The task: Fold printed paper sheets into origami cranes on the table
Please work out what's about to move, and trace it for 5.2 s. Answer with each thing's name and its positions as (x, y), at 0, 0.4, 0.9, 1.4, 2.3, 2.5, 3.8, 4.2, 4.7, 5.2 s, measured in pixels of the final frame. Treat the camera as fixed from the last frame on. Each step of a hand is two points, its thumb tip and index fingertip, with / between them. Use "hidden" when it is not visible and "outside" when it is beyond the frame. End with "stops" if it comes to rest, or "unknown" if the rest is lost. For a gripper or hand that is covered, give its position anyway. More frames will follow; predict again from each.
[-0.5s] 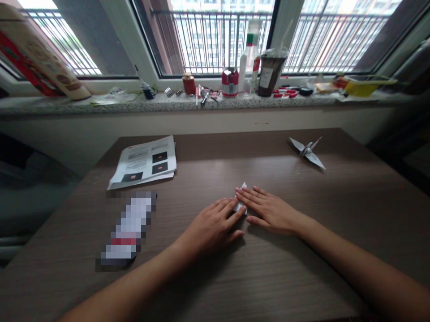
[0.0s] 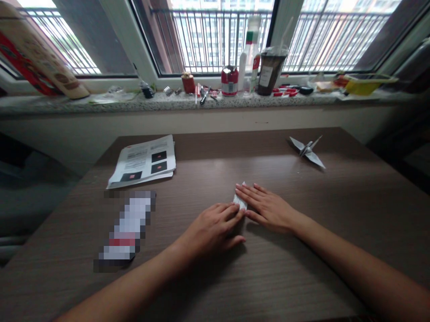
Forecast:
left hand: (243, 242)/(247, 215) (242, 239)/(248, 214) (239, 227)/(246, 208) (233, 205)/(234, 190) (232, 207)/(235, 197) (232, 207)/(236, 197) (230, 208)/(233, 206) (231, 210)/(235, 206) (230, 213)/(237, 207) (228, 215)/(238, 207)
right hand: (244, 214)/(235, 190) (245, 208)/(237, 187) (249, 203)/(241, 197) (244, 205)/(240, 193) (244, 204)/(244, 199) (244, 204)/(244, 200) (247, 211)/(240, 206) (248, 212)/(239, 207) (250, 214)/(240, 208) (249, 219)/(237, 207)

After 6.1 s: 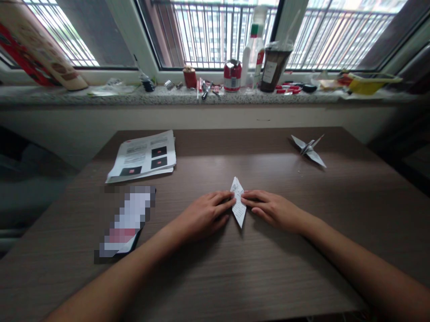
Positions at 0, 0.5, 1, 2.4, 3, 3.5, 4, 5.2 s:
left hand: (227, 216)/(239, 203) (229, 217)/(242, 206) (229, 218)/(242, 205) (235, 221)/(235, 201) (230, 212)/(231, 203) (228, 205)/(230, 202) (229, 200)/(233, 197) (228, 202)/(228, 202)
right hand: (254, 211)/(240, 202) (252, 219)/(239, 204) (254, 222)/(239, 206) (250, 226)/(237, 215) (251, 207)/(243, 203) (252, 203)/(245, 199) (252, 197)/(246, 194) (245, 207)/(240, 201)

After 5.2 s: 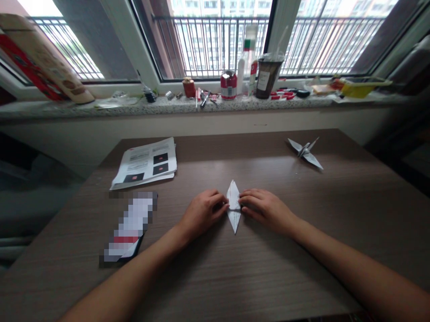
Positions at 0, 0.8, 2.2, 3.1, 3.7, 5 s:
left hand: (227, 206)/(227, 206) (228, 206)/(231, 194) (230, 207)/(231, 204) (229, 212)/(233, 206) (227, 215)/(235, 207) (234, 219)/(236, 214)

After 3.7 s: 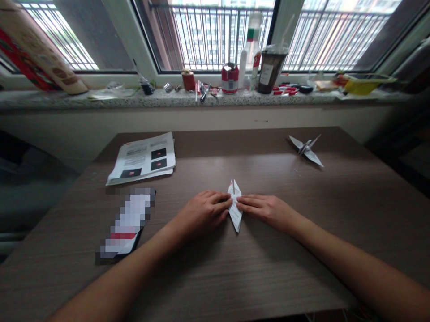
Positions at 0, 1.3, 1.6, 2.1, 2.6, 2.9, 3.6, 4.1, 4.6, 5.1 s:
left hand: (227, 211)/(235, 204) (234, 216)/(236, 211) (236, 214)/(238, 201) (232, 207)/(231, 202) (231, 200)/(231, 203) (232, 199)/(231, 203) (235, 202)/(234, 204) (235, 203)/(234, 207) (238, 206)/(236, 207) (235, 200)/(232, 201)
right hand: (249, 212)/(236, 208) (244, 212)/(246, 204) (242, 212)/(242, 205) (246, 203)/(244, 204) (247, 204)/(244, 199) (247, 201)/(246, 203) (246, 202)/(244, 203) (246, 201)/(244, 204) (244, 203)/(244, 207) (245, 200)/(242, 193)

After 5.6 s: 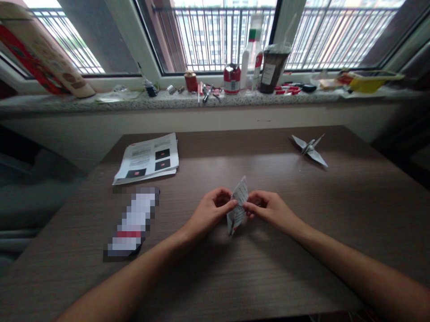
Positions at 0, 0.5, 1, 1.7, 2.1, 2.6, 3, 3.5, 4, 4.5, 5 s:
partly folded printed origami paper: (239, 205) (237, 206) (242, 209) (246, 212) (247, 217) (247, 213) (244, 211) (241, 207) (245, 196) (241, 206) (246, 214)
left hand: (240, 202)/(235, 201) (241, 202)/(238, 201) (239, 199)/(237, 203) (237, 197)/(240, 203) (240, 199)/(242, 200) (243, 208)/(242, 210) (242, 206)/(242, 206) (237, 199)/(224, 193) (235, 196)/(233, 198) (239, 200)/(234, 205) (243, 205)/(239, 211)
right hand: (243, 206)/(244, 208) (242, 209)/(243, 212) (246, 206)/(249, 211) (247, 203)/(247, 210) (244, 207)/(248, 214) (246, 202)/(248, 208) (244, 202)/(242, 204) (250, 205)/(241, 197) (249, 203)/(249, 206) (245, 208)/(249, 214) (248, 198)/(246, 200)

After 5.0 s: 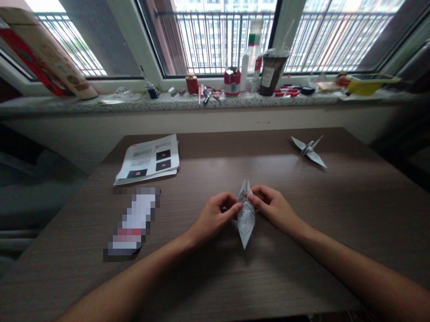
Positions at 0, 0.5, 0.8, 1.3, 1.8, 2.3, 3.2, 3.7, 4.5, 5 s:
partly folded printed origami paper: (246, 214) (246, 227) (242, 225) (242, 227) (243, 227) (244, 226) (250, 229) (247, 229) (248, 226) (253, 228)
left hand: (243, 205)/(238, 211) (242, 202)/(242, 199) (239, 198)/(238, 199) (241, 200)/(240, 205) (238, 198)/(238, 197) (238, 198)/(238, 191) (241, 198)/(238, 193) (239, 197)/(235, 191) (242, 201)/(239, 198) (240, 200)/(240, 198)
right hand: (248, 198)/(246, 200) (242, 204)/(245, 210) (240, 209)/(242, 214) (240, 210)/(242, 217) (240, 210)/(242, 215) (241, 209)/(243, 215) (240, 206)/(245, 213) (240, 210)/(244, 217) (242, 205)/(243, 210) (242, 208)/(244, 212)

